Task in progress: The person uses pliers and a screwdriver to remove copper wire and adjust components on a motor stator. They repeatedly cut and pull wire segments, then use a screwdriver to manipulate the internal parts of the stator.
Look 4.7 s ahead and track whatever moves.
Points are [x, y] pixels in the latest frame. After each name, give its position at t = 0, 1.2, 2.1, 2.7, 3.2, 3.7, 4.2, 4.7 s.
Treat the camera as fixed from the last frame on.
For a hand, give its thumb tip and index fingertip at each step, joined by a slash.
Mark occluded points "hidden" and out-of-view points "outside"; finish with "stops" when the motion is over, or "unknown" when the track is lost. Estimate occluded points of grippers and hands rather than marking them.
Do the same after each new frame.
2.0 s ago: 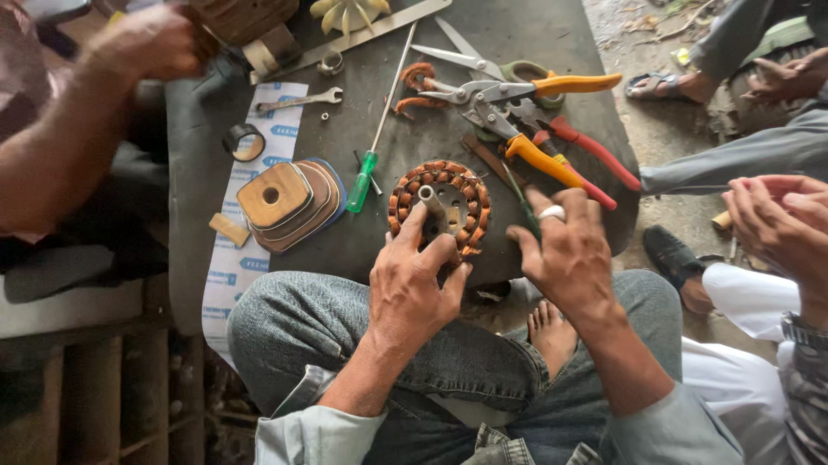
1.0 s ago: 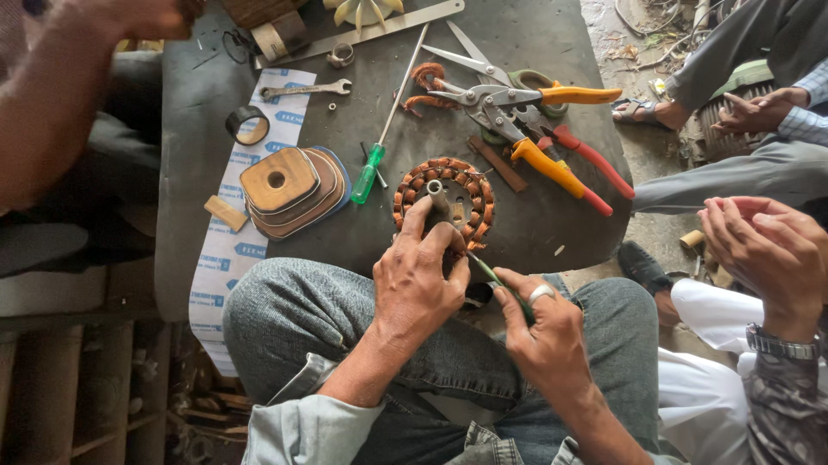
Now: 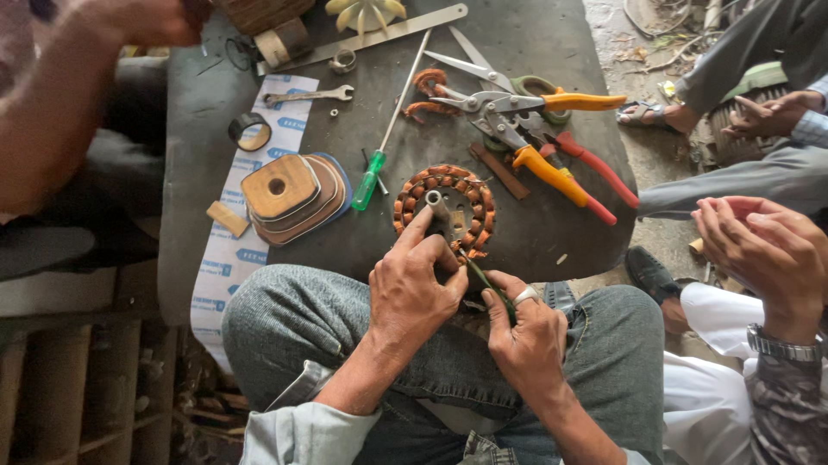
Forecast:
small green screwdriver: [489, 285] [464, 172] stops
yellow-handled snips: [528, 127] [510, 137] [535, 351] [545, 214] [552, 357] [535, 349] [516, 329] [576, 188]
curved copper wire bundle: hidden hidden [490, 280] [447, 118] [451, 111] stops
left hand: [462, 268]/[447, 267] [459, 268]/[446, 243] [460, 262]/[450, 248] [462, 268]/[451, 251] [464, 262]/[453, 248] [464, 265]/[455, 248] [462, 266]/[453, 249] [465, 270]/[444, 229]
right hand: [487, 290]/[488, 275] [501, 176]/[527, 89] [582, 428]/[534, 366] [549, 242]/[565, 191] [590, 437]/[545, 363] [562, 411]/[539, 339] [507, 376]/[514, 334] [557, 235]/[610, 159]

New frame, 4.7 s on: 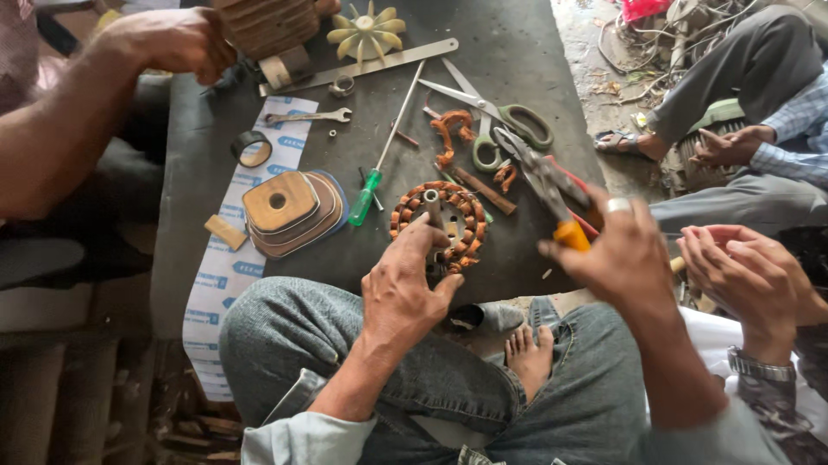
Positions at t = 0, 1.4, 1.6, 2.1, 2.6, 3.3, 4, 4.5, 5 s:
motor stator with copper windings: [439, 227] [480, 268] [477, 253] [469, 255] [456, 297] [455, 244] [442, 227] stops
small green screwdriver: [450, 178] hidden hidden hidden [456, 224] [447, 184] [489, 196] [474, 215] [482, 174]
yellow-handled snips: [556, 207] [495, 194] stops
left hand: [458, 277]/[439, 238] [478, 298]/[468, 232] [480, 273]/[477, 211] [479, 256]/[481, 208] [447, 331]/[481, 284] [445, 273]/[467, 204] [443, 260]/[449, 202] [445, 262]/[454, 208] [444, 257]/[463, 201]
right hand: [541, 247]/[585, 181] [724, 256]/[714, 234] [750, 278]/[752, 250] [648, 445]/[662, 412] [451, 198]/[435, 190] [462, 198]/[441, 187] [541, 221]/[586, 166] [506, 232]/[537, 183] [491, 190]/[503, 131]

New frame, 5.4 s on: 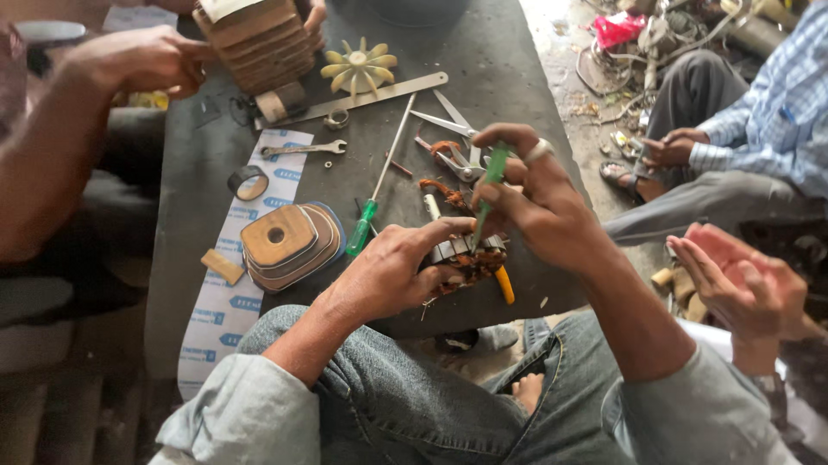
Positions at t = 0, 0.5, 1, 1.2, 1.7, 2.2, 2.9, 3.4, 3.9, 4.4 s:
small green screwdriver: [490, 187] [583, 223] [549, 208] [548, 207] [535, 190] [530, 209] [540, 234] [533, 243] [600, 166] [491, 185]
left hand: [460, 278]/[474, 222] [449, 255]/[460, 205] [450, 253]/[460, 204] [452, 251]/[458, 206] [453, 246]/[454, 200] [450, 248]/[454, 203] [438, 248]/[457, 218] [440, 254]/[461, 238] [451, 232]/[438, 201] [456, 255]/[449, 205]
right hand: [488, 189]/[482, 144] [542, 211]/[574, 169] [507, 208]/[531, 162] [508, 209]/[531, 169] [505, 190]/[526, 143] [520, 201]/[539, 168] [491, 248]/[486, 218] [496, 245]/[525, 188] [558, 175]/[598, 134] [492, 179]/[500, 135]

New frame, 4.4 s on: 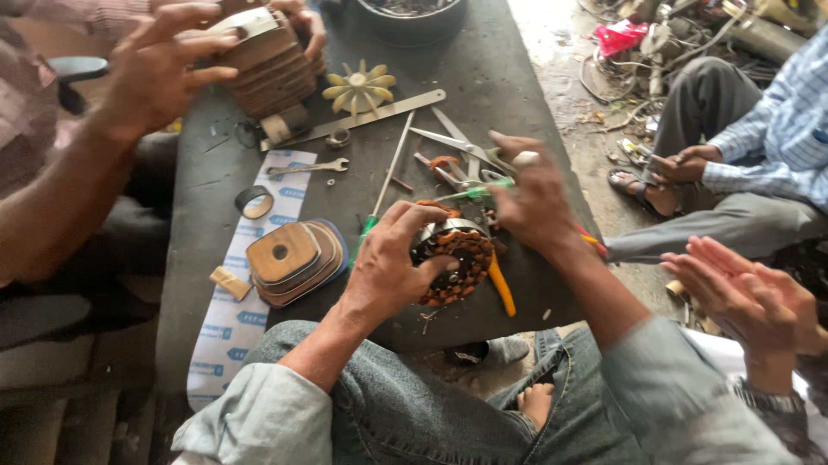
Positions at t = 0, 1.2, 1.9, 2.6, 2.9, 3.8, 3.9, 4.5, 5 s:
motor stator with copper windings: [453, 262] [450, 261] [451, 264] [432, 262] [432, 256] [433, 251] [432, 251] [433, 255] [443, 247]
small green screwdriver: [481, 191] [501, 218] stops
yellow-handled snips: [498, 226] [498, 226] [498, 226] [507, 225] [585, 274] [500, 315] [501, 317] [505, 321] [566, 217]
left hand: [455, 261]/[446, 213] [441, 262]/[448, 218] [441, 273]/[462, 251] [397, 240]/[400, 233] [397, 247]/[402, 239] [399, 248]/[409, 239] [399, 248]/[408, 238] [399, 249]/[408, 240] [431, 302]/[438, 291]
right hand: [489, 186]/[494, 145] [451, 256]/[465, 243] [461, 284]/[465, 273] [521, 283]/[551, 193] [636, 278]/[602, 259] [531, 401]/[502, 337] [536, 400]/[505, 337] [533, 394]/[506, 334] [571, 273]/[580, 220]

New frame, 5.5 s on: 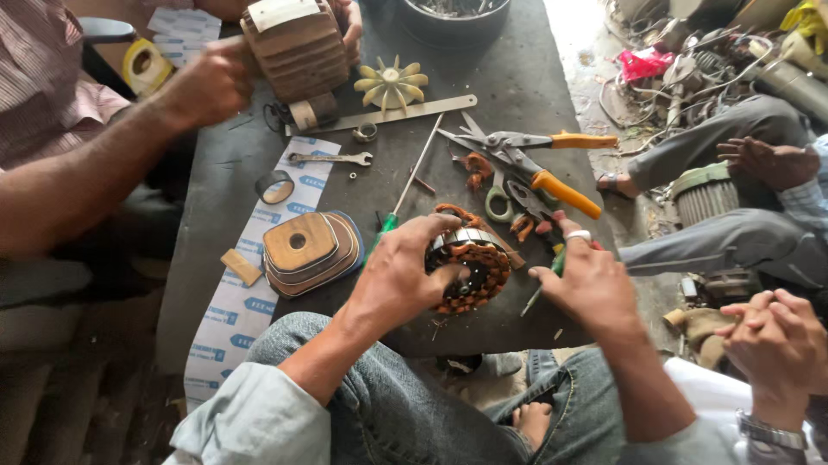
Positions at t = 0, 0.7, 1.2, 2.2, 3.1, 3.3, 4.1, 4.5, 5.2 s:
motor stator with copper windings: [468, 269] [484, 286] [487, 280] [465, 272] [491, 288] [489, 288] [497, 302] [501, 313] [521, 328]
small green screwdriver: [549, 275] [541, 263] [558, 308] [494, 223] stops
red-handled pliers: [543, 217] [543, 217] [543, 217] [547, 226] [563, 403] [559, 399] [576, 398] [583, 397] [561, 454]
left hand: [460, 271]/[451, 219] [493, 311]/[493, 264] [493, 305]/[487, 262] [475, 290]/[462, 236] [499, 310]/[488, 276] [501, 314]/[490, 276] [501, 331]/[514, 289] [477, 327]/[530, 300] [501, 349]/[541, 310]
right hand: [537, 275]/[568, 214] [538, 281]/[570, 233] [533, 309]/[591, 304] [551, 229]/[562, 222] outside/[567, 409] outside/[567, 412] outside/[580, 407] [615, 450]/[571, 390] outside/[532, 424]

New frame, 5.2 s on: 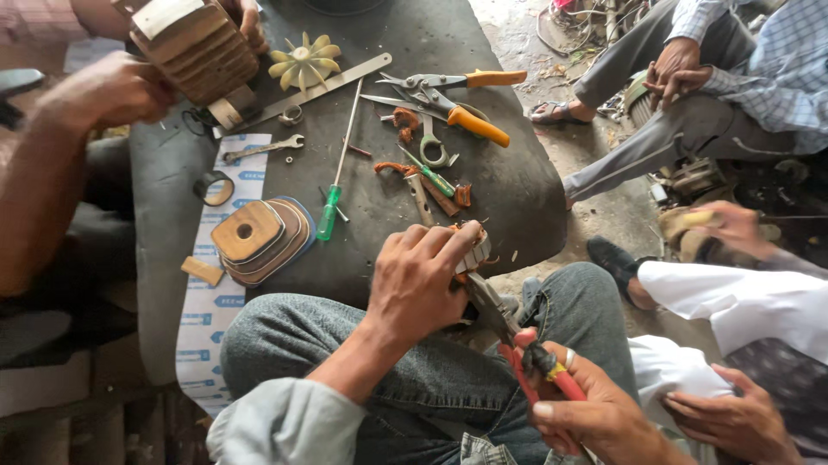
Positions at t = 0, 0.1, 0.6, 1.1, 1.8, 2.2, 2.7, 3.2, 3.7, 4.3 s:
motor stator with copper windings: [466, 252] [466, 249] [472, 239] [479, 235] [467, 241] [465, 229] stops
red-handled pliers: [524, 351] [517, 352] [510, 347] [505, 352] [537, 320] [520, 321] [511, 332] [512, 330] [516, 341] [513, 342]
left hand: [456, 277]/[476, 229] [462, 269]/[477, 226] [460, 244]/[472, 210] [467, 240]/[482, 212] [470, 239]/[469, 222] [463, 238]/[459, 216] [465, 239]/[469, 210] stops
right hand: [540, 412]/[511, 341] [530, 413]/[503, 338] [513, 401]/[490, 346] [503, 406]/[495, 330] [553, 372]/[536, 331] [526, 376]/[511, 322] [521, 393]/[505, 315] [516, 383]/[513, 351] [531, 397]/[510, 328] [533, 403]/[510, 340]

